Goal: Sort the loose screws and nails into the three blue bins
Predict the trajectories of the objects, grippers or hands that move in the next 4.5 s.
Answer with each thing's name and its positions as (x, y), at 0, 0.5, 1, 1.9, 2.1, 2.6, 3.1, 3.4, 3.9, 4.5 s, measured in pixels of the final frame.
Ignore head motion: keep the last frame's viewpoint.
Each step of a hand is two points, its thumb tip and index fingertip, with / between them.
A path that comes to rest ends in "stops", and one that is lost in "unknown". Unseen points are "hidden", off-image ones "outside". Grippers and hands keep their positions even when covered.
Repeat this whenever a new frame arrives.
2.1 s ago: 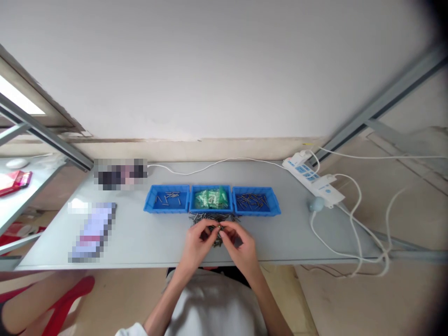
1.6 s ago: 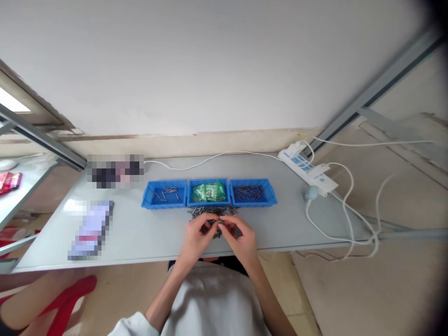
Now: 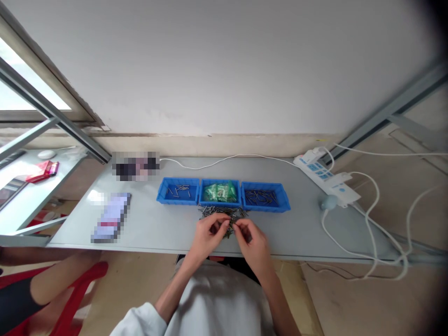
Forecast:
dark metal screw: (232, 223) (229, 218) (230, 221) (228, 220) (229, 220) (260, 194) hidden hidden hidden hidden
right hand: (235, 226)/(235, 228) (232, 222)/(230, 223) (233, 224)/(231, 224) (232, 225)/(229, 223) (232, 225)/(230, 222) (262, 199)/(262, 195) (239, 225)/(238, 224) (238, 225)/(236, 224) (237, 224)/(235, 227) (232, 221)/(231, 223)

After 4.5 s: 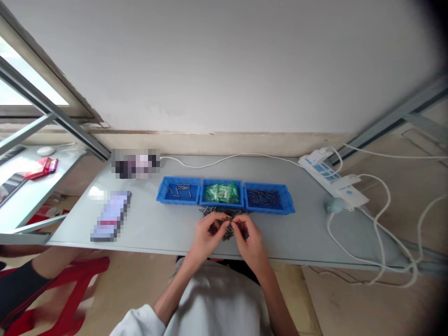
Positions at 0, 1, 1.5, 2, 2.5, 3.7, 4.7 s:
right hand: (234, 224)/(233, 225) (235, 225)/(232, 225) (235, 224)/(233, 223) (233, 226)/(231, 223) (261, 209)/(260, 204) (239, 226)/(238, 225) (234, 224)/(232, 222)

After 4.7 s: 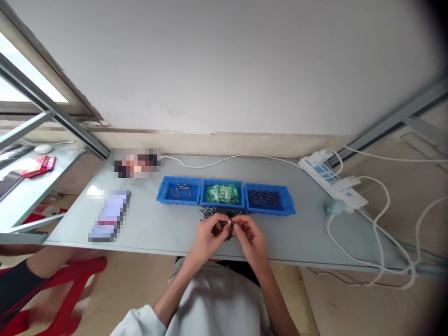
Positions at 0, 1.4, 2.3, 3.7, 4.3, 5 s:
dark metal screw: hidden hidden hidden (240, 222) (230, 220) (230, 221)
left hand: (227, 224)/(229, 224) (229, 224)/(229, 224) (227, 225)/(229, 224) (221, 217)/(224, 221) (227, 221)/(230, 226) (224, 223)/(225, 223)
right hand: (235, 225)/(232, 223) (235, 224)/(233, 223) (232, 225)/(232, 225) (243, 224)/(242, 224) (234, 222)/(233, 224) (234, 223)/(231, 223)

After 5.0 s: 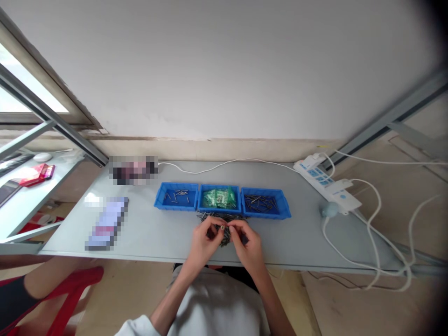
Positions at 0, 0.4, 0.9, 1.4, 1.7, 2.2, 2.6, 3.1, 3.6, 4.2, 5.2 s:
dark metal screw: (227, 226) (226, 224) (226, 225) (226, 224) (227, 225) (227, 225) (227, 224) (255, 201) hidden hidden hidden
dark metal screw: hidden hidden hidden hidden hidden hidden hidden hidden hidden (244, 223) (229, 225)
right hand: (231, 228)/(228, 227) (231, 228)/(227, 228) (230, 229)/(227, 228) (231, 229)/(228, 228) (231, 228)/(228, 228) (231, 228)/(228, 228) (231, 228)/(229, 226) (257, 209)/(257, 204) (245, 226)/(244, 224) (248, 226)/(248, 226) (234, 229)/(230, 227)

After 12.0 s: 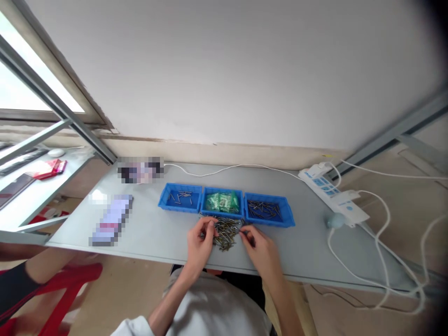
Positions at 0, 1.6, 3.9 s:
left hand: (213, 221)/(217, 223) (218, 226)/(219, 229) (223, 231)/(226, 233)

